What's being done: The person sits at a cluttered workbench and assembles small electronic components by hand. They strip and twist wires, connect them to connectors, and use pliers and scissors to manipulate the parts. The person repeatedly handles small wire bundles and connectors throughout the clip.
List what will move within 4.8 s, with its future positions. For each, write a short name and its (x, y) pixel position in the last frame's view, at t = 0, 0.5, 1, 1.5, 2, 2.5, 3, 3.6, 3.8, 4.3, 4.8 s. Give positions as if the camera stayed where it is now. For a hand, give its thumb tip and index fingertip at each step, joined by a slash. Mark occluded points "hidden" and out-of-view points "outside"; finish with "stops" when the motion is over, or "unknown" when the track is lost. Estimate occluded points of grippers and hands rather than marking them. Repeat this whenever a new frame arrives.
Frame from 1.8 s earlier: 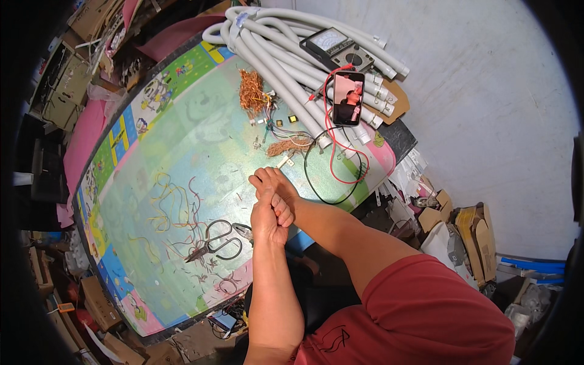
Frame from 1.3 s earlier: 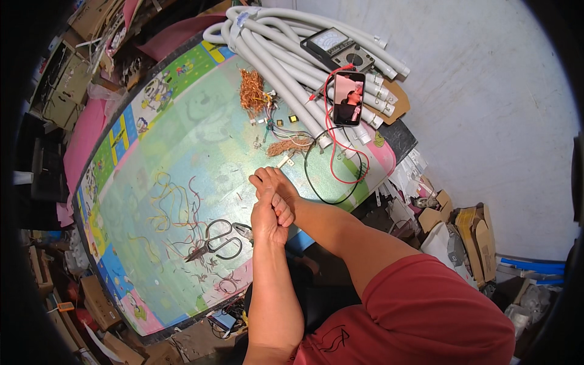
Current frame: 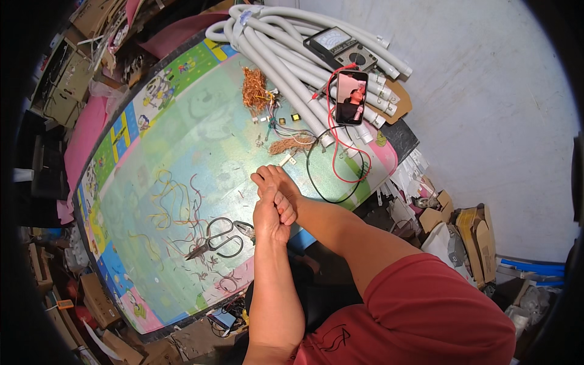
left hand: (269, 180)/(273, 201) (269, 181)/(272, 201) (271, 183)/(272, 200) (274, 180)/(277, 200) (270, 179)/(280, 191) (243, 189)/(259, 177) (253, 182)/(260, 175) (253, 185)/(261, 177) (258, 182)/(264, 179) (267, 183)/(267, 179) (268, 185)/(269, 174)

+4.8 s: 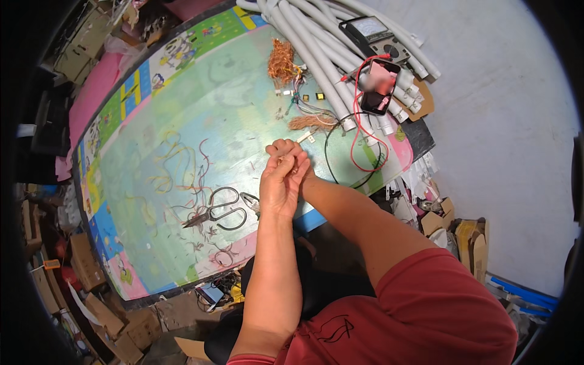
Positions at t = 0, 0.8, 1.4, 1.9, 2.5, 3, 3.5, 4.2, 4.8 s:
small ball of copper wire: (287, 164) (293, 151) (290, 156) (292, 156) (294, 153) (292, 158) (291, 162) hidden hidden
left hand: (285, 158)/(287, 148) (297, 156)/(292, 143) (286, 156)/(291, 143) (292, 159)/(290, 140) (303, 164)/(293, 140) (301, 165)/(291, 141) (294, 164)/(294, 147) (271, 150)/(280, 177) (280, 151)/(284, 180)

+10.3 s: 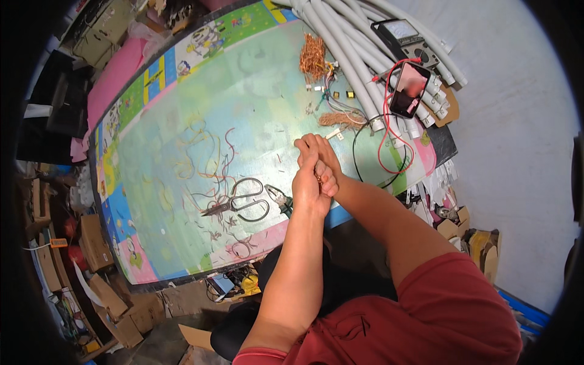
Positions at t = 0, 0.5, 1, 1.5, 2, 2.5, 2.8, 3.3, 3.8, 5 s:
small ball of copper wire: (318, 178) (322, 171) (300, 154) (268, 119) stops
left hand: (311, 148)/(312, 174) (313, 148)/(328, 158) (285, 151)/(297, 146) (281, 151)/(289, 151) (307, 144)/(314, 146) (310, 139)/(320, 143) (314, 143)/(322, 141) (409, 217)/(409, 170) (380, 290)/(401, 269) (347, 166)/(332, 153)
right hand: (306, 158)/(301, 147) (305, 158)/(301, 148) (302, 156)/(301, 148) (303, 157)/(300, 145) (308, 150)/(303, 139) (309, 149)/(305, 138) (305, 152)/(300, 139) (310, 146)/(304, 138) (307, 146)/(301, 138) (308, 142)/(299, 134)

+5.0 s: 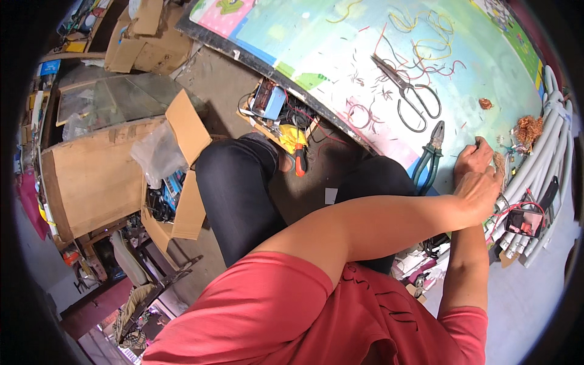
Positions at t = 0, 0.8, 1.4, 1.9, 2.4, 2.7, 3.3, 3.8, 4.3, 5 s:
thin red wire: (328, 138) (329, 133) (327, 133) (421, 167) (456, 198) (456, 177) (437, 136) (467, 131) (488, 174) (483, 173)
left hand: (485, 199)/(490, 181) (294, 101)/(285, 98) (294, 95)/(302, 100) (393, 119)/(389, 126) (459, 158)/(449, 166) (474, 144)/(466, 147) (482, 89)/(477, 96) (490, 116)/(487, 119) (512, 125)/(509, 126) (514, 161)/(522, 155)
right hand: (475, 147)/(480, 137) (478, 148)/(483, 139) (475, 149)/(480, 143) (462, 140)/(469, 138) (461, 138)/(467, 136) (462, 140)/(469, 137) (477, 126)/(476, 122) (498, 128)/(483, 124) (509, 158)/(501, 156) (511, 162)/(509, 160)

